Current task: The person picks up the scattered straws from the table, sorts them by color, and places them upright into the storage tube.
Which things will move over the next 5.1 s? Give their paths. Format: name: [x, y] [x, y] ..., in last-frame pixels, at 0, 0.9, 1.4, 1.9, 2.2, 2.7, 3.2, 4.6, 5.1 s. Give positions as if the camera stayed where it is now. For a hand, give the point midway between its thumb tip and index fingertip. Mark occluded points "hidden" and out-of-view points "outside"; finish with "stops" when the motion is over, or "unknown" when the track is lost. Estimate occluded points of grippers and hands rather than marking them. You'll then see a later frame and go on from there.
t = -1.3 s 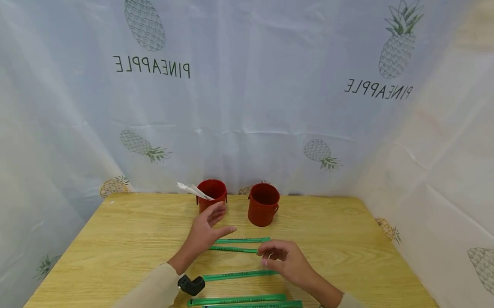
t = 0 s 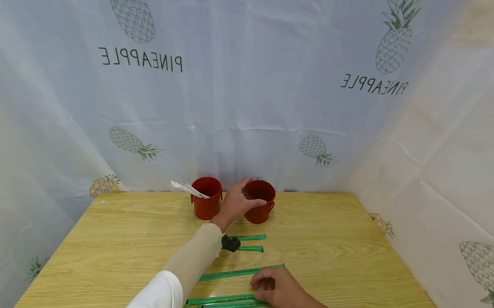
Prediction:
green wrapped straw: [234, 298] [243, 303] [246, 294] [266, 223] [277, 186] [258, 169] [252, 195] stops
green wrapped straw: [249, 305] [249, 305] [249, 305] [249, 305] [249, 305] [249, 305] [249, 305] hidden [257, 286]
right hand: [252, 295] outside [263, 302] [273, 244] [274, 208] [258, 185] [256, 198] outside [274, 288]

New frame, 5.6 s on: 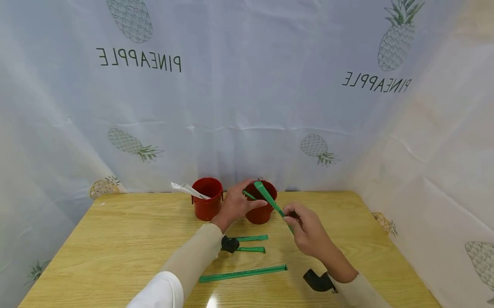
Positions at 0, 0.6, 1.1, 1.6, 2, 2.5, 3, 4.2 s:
green wrapped straw: [277, 209] [263, 170] [247, 181] [251, 196] stops
green wrapped straw: [243, 274] [243, 274] [243, 274] [243, 274] [243, 274] [245, 275] [252, 276] [259, 188]
right hand: [284, 221] [266, 181] [251, 190] [265, 200] [255, 248] [243, 276] [256, 281] [259, 194]

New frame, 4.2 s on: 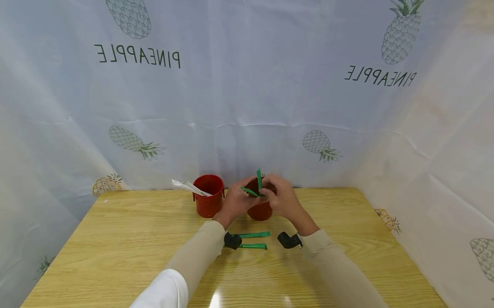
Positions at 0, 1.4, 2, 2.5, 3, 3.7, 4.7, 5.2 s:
green wrapped straw: [260, 186] [251, 191] [251, 191] [251, 191] [251, 191] [251, 191] hidden hidden
green wrapped straw: [240, 246] hidden [237, 269] [265, 244] [273, 181] [259, 186] [251, 190] [251, 190]
green wrapped straw: [242, 235] [242, 235] [242, 235] [242, 235] [242, 235] [242, 235] [242, 235] [239, 246]
right hand: [260, 191] [237, 247] [250, 270] [280, 255] [274, 195] [259, 194] [250, 224] [238, 237]

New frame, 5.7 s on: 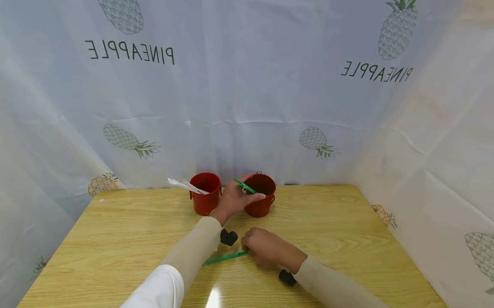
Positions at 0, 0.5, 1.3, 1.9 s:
green wrapped straw: [232, 256] [256, 246] [264, 176] hidden
right hand: [248, 256] [269, 250] [264, 184] unknown

